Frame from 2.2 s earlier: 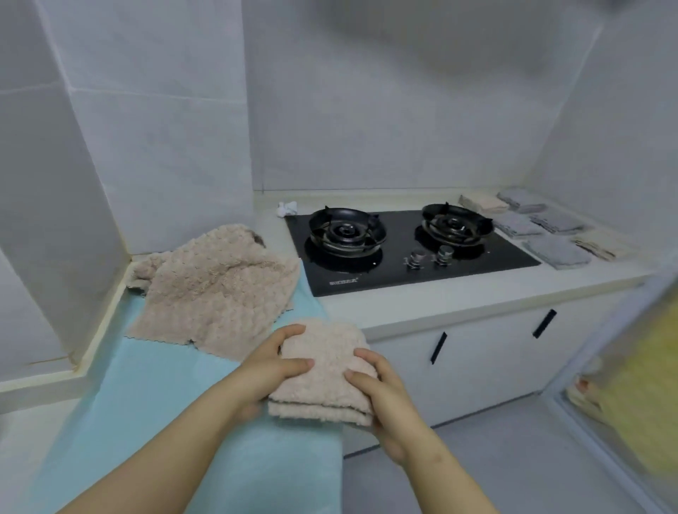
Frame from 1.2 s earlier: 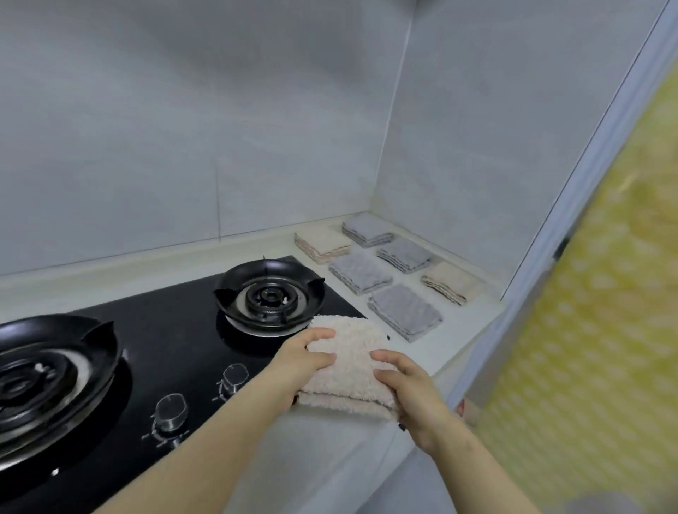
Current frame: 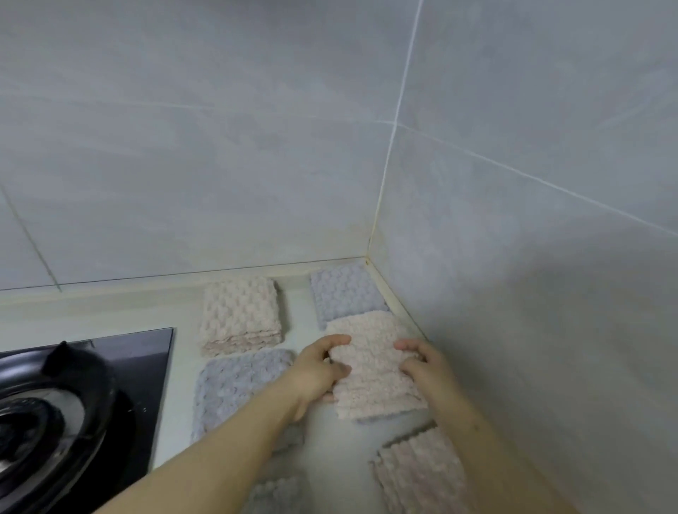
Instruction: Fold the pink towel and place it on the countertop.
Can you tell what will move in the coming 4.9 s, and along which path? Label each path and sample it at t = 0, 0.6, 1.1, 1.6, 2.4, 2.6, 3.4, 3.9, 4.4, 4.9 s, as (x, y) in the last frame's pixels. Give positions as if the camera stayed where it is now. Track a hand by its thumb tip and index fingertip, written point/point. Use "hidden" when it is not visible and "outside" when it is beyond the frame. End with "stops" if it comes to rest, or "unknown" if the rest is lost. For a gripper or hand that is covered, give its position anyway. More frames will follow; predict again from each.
pink towel: (372, 364) (399, 359) (382, 361) (374, 361) hidden hidden hidden hidden hidden hidden
left hand: (348, 364)/(352, 339) (363, 368)/(367, 340) (356, 376)/(359, 349) (357, 377)/(353, 344) outside unknown
right hand: (404, 368)/(392, 348) (415, 357)/(406, 332) (379, 347)/(384, 324) (376, 357)/(382, 331) outside unknown

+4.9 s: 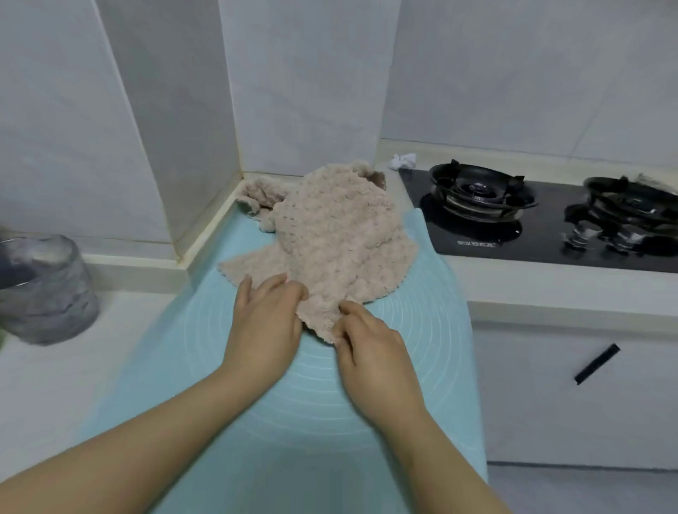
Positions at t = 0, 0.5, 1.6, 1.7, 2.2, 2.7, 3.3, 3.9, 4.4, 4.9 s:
pink towel: (331, 249) (325, 296) (319, 311) (319, 312) (299, 315) (310, 319) (319, 318) (315, 312) (302, 318) (300, 318)
left hand: (289, 307)/(301, 299) (289, 342)/(271, 321) (236, 308)/(247, 295) (242, 315)/(244, 294) (180, 317)/(196, 313) (232, 264)/(247, 262) (243, 234)/(248, 241) (271, 260)/(272, 252) (232, 373)/(238, 357) (184, 368)/(211, 357)
right hand: (341, 330)/(331, 330) (357, 354)/(352, 356) (355, 346)/(352, 320) (355, 348)/(349, 322) (374, 357)/(360, 356) (386, 313)/(399, 293) (395, 259)/(392, 254) (365, 278)/(360, 262) (356, 349)/(357, 367) (375, 396)/(361, 379)

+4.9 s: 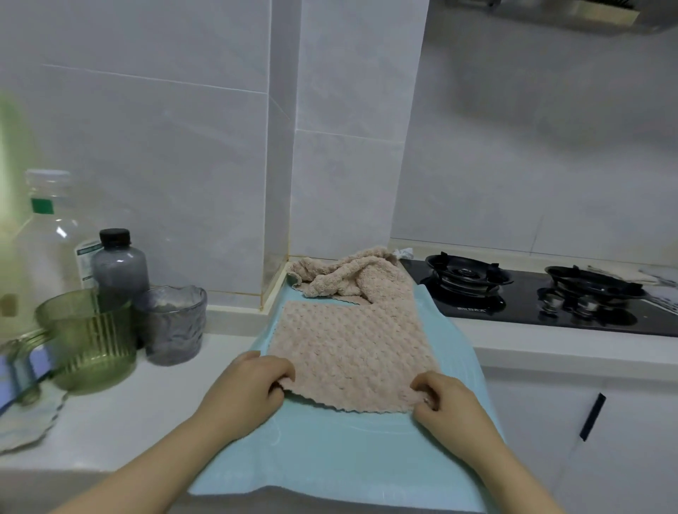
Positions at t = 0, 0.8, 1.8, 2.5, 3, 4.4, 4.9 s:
pink towel: (347, 355) (359, 387) (356, 376) (359, 370) (358, 374) (351, 340) (339, 357)
left hand: (280, 376)/(294, 372) (271, 400)/(276, 392) (289, 329)/(296, 328) (297, 314)/(302, 316) (288, 322)/(296, 325) (319, 302)/(324, 306) (334, 338)/(334, 334)
right hand: (418, 400)/(406, 388) (469, 445)/(469, 455) (424, 342)/(420, 346) (430, 338)/(425, 343) (423, 345)/(435, 356) (375, 287)/(377, 261) (365, 308)/(361, 308)

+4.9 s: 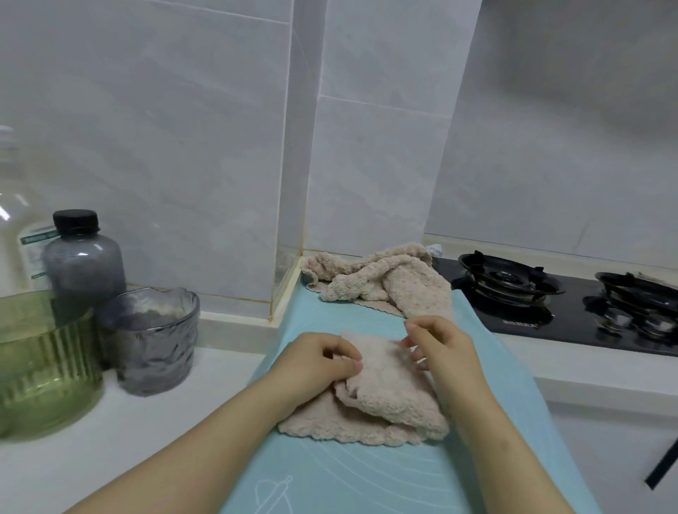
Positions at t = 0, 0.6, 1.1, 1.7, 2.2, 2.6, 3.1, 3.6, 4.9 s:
pink towel: (371, 392) (357, 386) (360, 388) (371, 372) (366, 378) (365, 382) (372, 363) (414, 325) outside
left hand: (363, 364)/(364, 361) (327, 364)/(326, 338) (338, 378)/(333, 347) (343, 373)/(340, 344) (345, 371)/(357, 341) (342, 351)/(338, 360) (344, 369)/(349, 348) (370, 363)/(368, 361) outside
right hand: (405, 327)/(401, 327) (397, 404)/(374, 376) (370, 368)/(394, 347) (394, 359)/(410, 319) (369, 356)/(368, 329) (390, 348)/(374, 346) (391, 358)/(396, 359) (433, 333)/(436, 324) outside

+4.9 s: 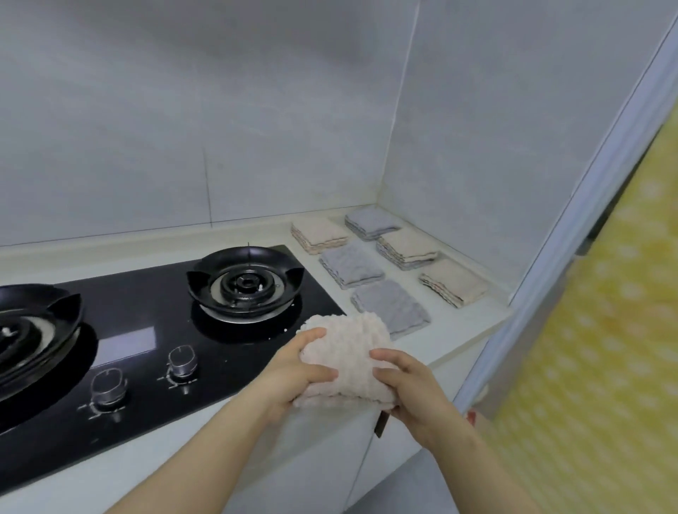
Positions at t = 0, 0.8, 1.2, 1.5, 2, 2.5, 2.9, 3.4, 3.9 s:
pink towel: (344, 360) (365, 238) (365, 246) (367, 244) (358, 252) (362, 248) (366, 241) hidden hidden
left hand: (339, 370)/(329, 328) (350, 251)/(341, 235) (349, 266)/(338, 250) (337, 255)/(329, 241) (347, 251)/(333, 249) (341, 245)/(326, 244) (233, 273)/(229, 263) outside unknown
right hand: (377, 373)/(367, 357) (373, 251)/(366, 238) (375, 261)/(366, 255) (369, 246)/(360, 239) (358, 249)/(342, 246) (348, 248)/(344, 237) (261, 265)/(250, 262) outside outside

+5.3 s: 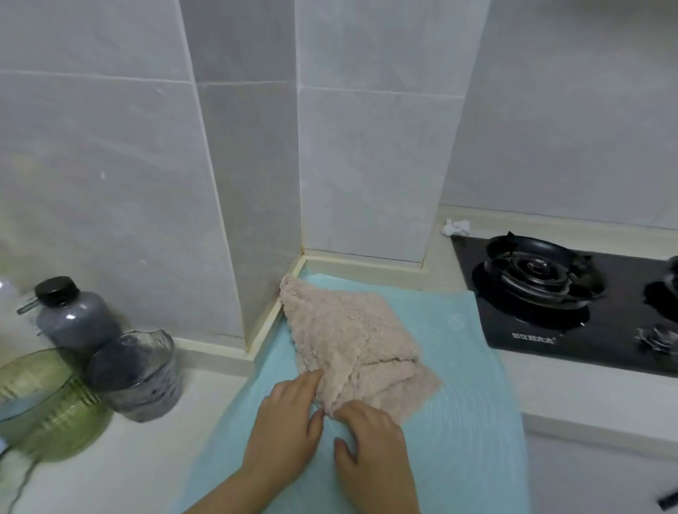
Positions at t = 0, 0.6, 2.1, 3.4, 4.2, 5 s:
pink towel: (339, 339) (334, 340) (291, 358) (338, 376) (344, 391) (335, 406)
pink towel: (400, 386) (390, 397) (413, 350) hidden hidden (323, 354)
left hand: (324, 405)/(325, 365) (308, 394)/(312, 376) (251, 274)/(245, 278) (314, 358)/(316, 364) (300, 374)/(325, 379) (295, 387)/(300, 381)
right hand: (334, 452)/(330, 415) (327, 416)/(341, 398) (443, 330)/(443, 321) (337, 348)/(324, 348) (371, 401)/(351, 362) (382, 385)/(368, 386)

